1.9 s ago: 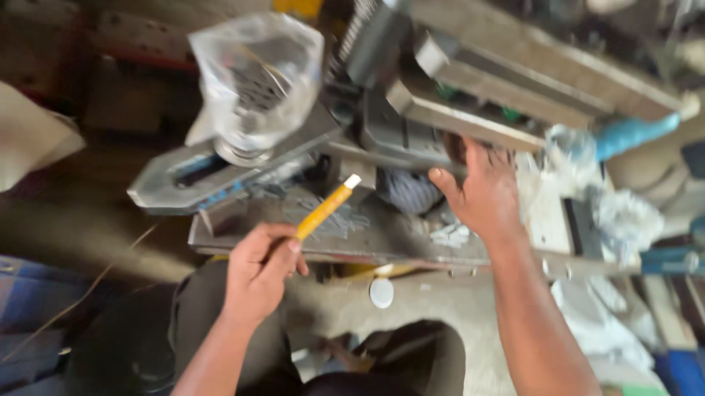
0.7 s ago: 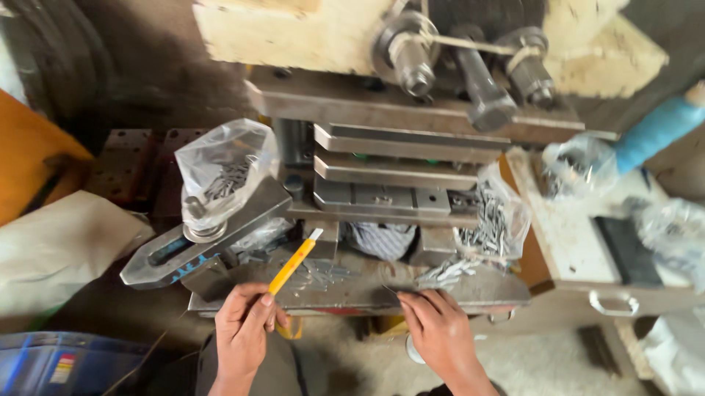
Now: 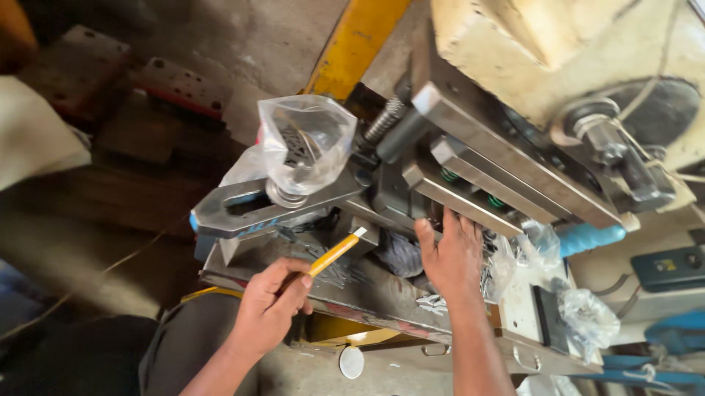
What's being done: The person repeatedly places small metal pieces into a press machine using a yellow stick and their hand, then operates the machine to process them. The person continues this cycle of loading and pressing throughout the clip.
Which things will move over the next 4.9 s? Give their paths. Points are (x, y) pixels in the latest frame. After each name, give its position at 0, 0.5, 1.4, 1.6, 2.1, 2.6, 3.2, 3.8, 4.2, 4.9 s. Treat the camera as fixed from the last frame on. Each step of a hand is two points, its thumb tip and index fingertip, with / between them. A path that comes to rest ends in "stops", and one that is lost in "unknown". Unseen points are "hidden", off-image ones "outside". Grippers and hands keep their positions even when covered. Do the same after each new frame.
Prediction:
yellow stick with metal tip: (335, 254) (336, 254) (336, 254) (350, 241) (345, 238) (340, 235) (314, 243) (317, 246) (311, 245) (285, 240)
left hand: (307, 281)/(311, 278) (313, 281)/(316, 275) (311, 283)/(314, 279) (326, 271)/(321, 266) (330, 250)/(333, 243) (320, 259)/(312, 250) (286, 270)/(290, 264) (292, 270)/(295, 265) (285, 271)/(288, 265) (253, 268)/(259, 261)
right hand: (420, 222)/(448, 196) (429, 214)/(447, 188) (419, 234)/(454, 213) (417, 235)/(450, 232) unknown

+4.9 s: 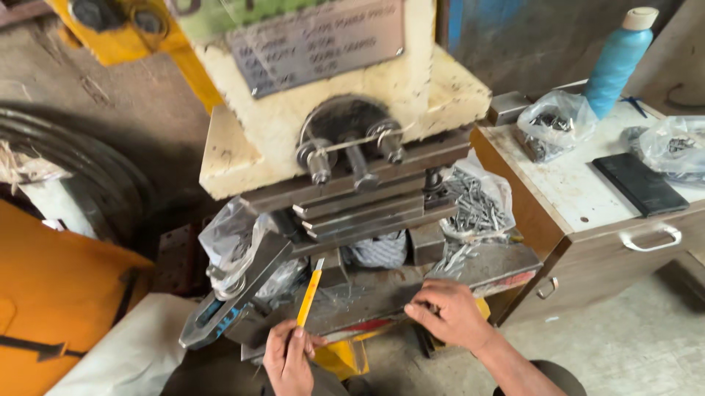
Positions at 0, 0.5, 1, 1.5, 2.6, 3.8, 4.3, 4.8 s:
yellow stick with metal tip: (310, 295) (340, 246) (365, 214) (315, 285) (315, 288) (368, 214) (321, 281) (341, 267)
small metal pin: hidden (414, 303) (412, 304) hidden (362, 220) hidden hidden hidden
left hand: (298, 331)/(299, 323) (324, 282)/(325, 275) (356, 227)/(358, 223) (299, 314)/(300, 310) (294, 314)/(296, 308) (355, 227)/(356, 224) (304, 308)/(304, 305) (326, 291)/(327, 289)
right hand: (409, 308)/(419, 306) (409, 312)/(426, 309) (411, 312)/(420, 307) (403, 248)/(415, 206) (487, 211)/(497, 194) (440, 277)/(445, 268) (395, 255)/(400, 215) (382, 209)/(397, 177)

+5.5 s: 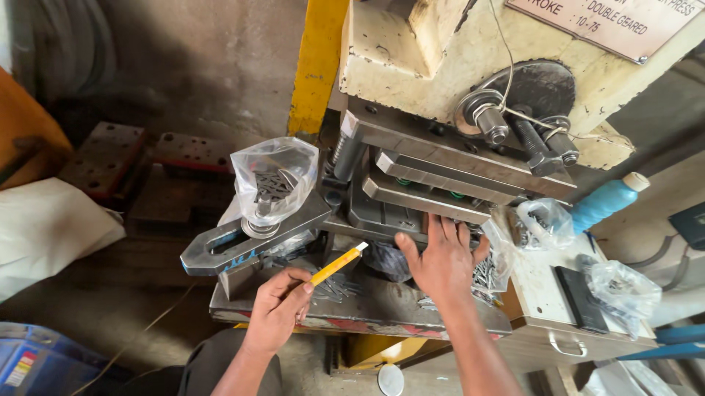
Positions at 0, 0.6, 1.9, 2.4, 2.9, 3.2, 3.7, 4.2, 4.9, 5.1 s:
small metal pin: hidden (435, 228) hidden (405, 226) (405, 226) (405, 226) (405, 226) hidden hidden hidden
small metal pin: hidden hidden hidden hidden hidden (407, 330) (450, 307) hidden hidden hidden
left hand: (308, 287)/(311, 283) (308, 288)/(310, 283) (318, 289)/(321, 285) (304, 295)/(306, 288) (295, 294)/(297, 286) (294, 292)/(296, 285) (305, 291)/(308, 286) (320, 290)/(323, 287) (327, 288)/(329, 287) (326, 287)/(329, 286)
right hand: (399, 236)/(432, 208) (440, 239)/(442, 230) (408, 228)/(437, 200) (406, 250)/(429, 216) (401, 336)/(424, 311) (413, 336)/(422, 328) (460, 319)/(461, 310) (397, 232)/(423, 199) (407, 217)/(428, 189) (408, 215)/(428, 187)

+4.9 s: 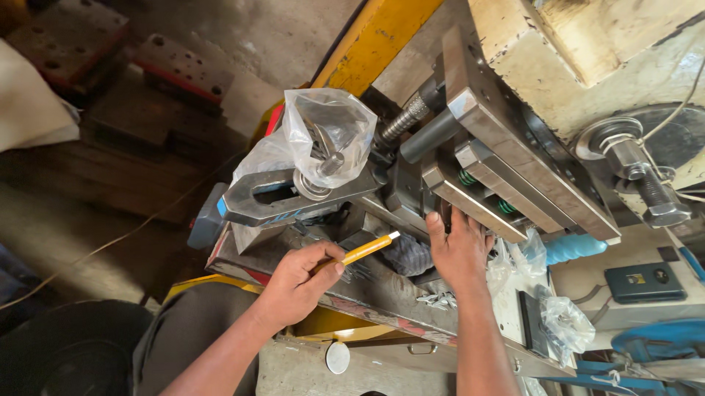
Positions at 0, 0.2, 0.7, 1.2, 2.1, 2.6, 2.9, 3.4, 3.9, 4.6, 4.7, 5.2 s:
yellow stick with metal tip: (367, 250) (367, 250) (367, 250) (365, 249) (365, 248) (383, 201) (393, 194) (397, 195) (389, 206) (394, 204) (399, 207) (376, 220)
left hand: (341, 268)/(342, 268) (341, 267)/(344, 268) (341, 268)/(344, 266) (340, 267)/(344, 265) (338, 268)/(341, 264) (360, 215)/(361, 214) (378, 199)/(380, 198) (383, 194)/(385, 194) (366, 222)/(368, 217) (375, 208)/(377, 207) (379, 215)/(381, 216) (351, 248)/(351, 246)
right hand: (431, 217)/(456, 194) (433, 215)/(456, 192) (431, 225)/(464, 200) (433, 228)/(467, 202) (434, 241)/(468, 210) (394, 222)/(421, 179) (393, 223)/(414, 191) (395, 223)/(412, 204) (398, 224)/(413, 190) (396, 225)/(427, 188) (397, 226)/(426, 188) (395, 225)/(412, 188)

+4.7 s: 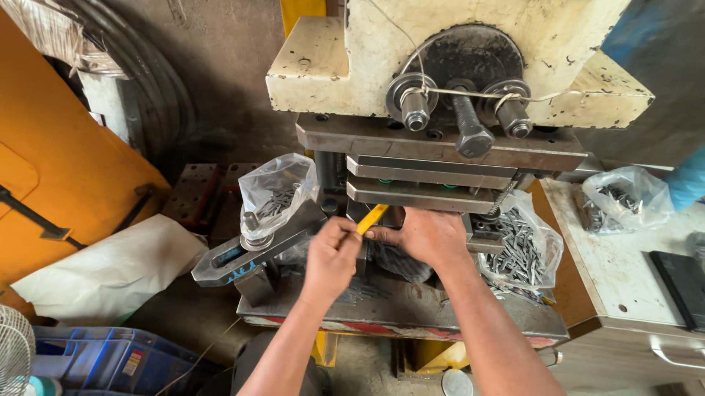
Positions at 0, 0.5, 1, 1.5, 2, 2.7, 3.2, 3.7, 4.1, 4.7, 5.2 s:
yellow stick with metal tip: (371, 219) (352, 239) (343, 260) (342, 260) (346, 267) (344, 268) (345, 268) (333, 264) stops
left hand: (356, 233)/(356, 234) (337, 272)/(336, 270) (326, 284)/(327, 281) (327, 286)/(327, 286) (326, 294)/(327, 293) (327, 295)/(326, 293) (328, 297)/(327, 295) (316, 294)/(317, 290) stops
right hand: (368, 237)/(393, 191) (373, 236)/(388, 195) (370, 236)/(369, 229) (326, 211)/(323, 198) (368, 237)/(381, 198) (379, 224)/(383, 218) (368, 235)/(386, 188) (370, 236)/(390, 184) (383, 240)/(392, 205) (370, 295)/(371, 282) (385, 292)/(386, 288)

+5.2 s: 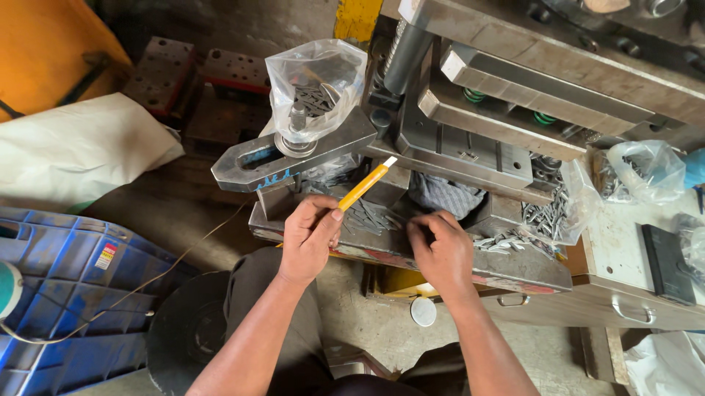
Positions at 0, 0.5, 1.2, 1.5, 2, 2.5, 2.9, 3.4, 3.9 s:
small metal pin: hidden (414, 226) (445, 169) (450, 132) hidden hidden hidden hidden hidden
left hand: (337, 214)/(337, 209) (340, 214)/(341, 213) (348, 214)/(350, 212) (351, 214)/(351, 212) stops
right hand: (413, 225)/(415, 222) (429, 232)/(432, 224) (463, 180)/(463, 167) (459, 154)/(453, 140) (436, 142)/(461, 112) (431, 150)/(459, 109) (432, 157)/(459, 109) (441, 154)/(466, 116) (434, 166)/(473, 115)

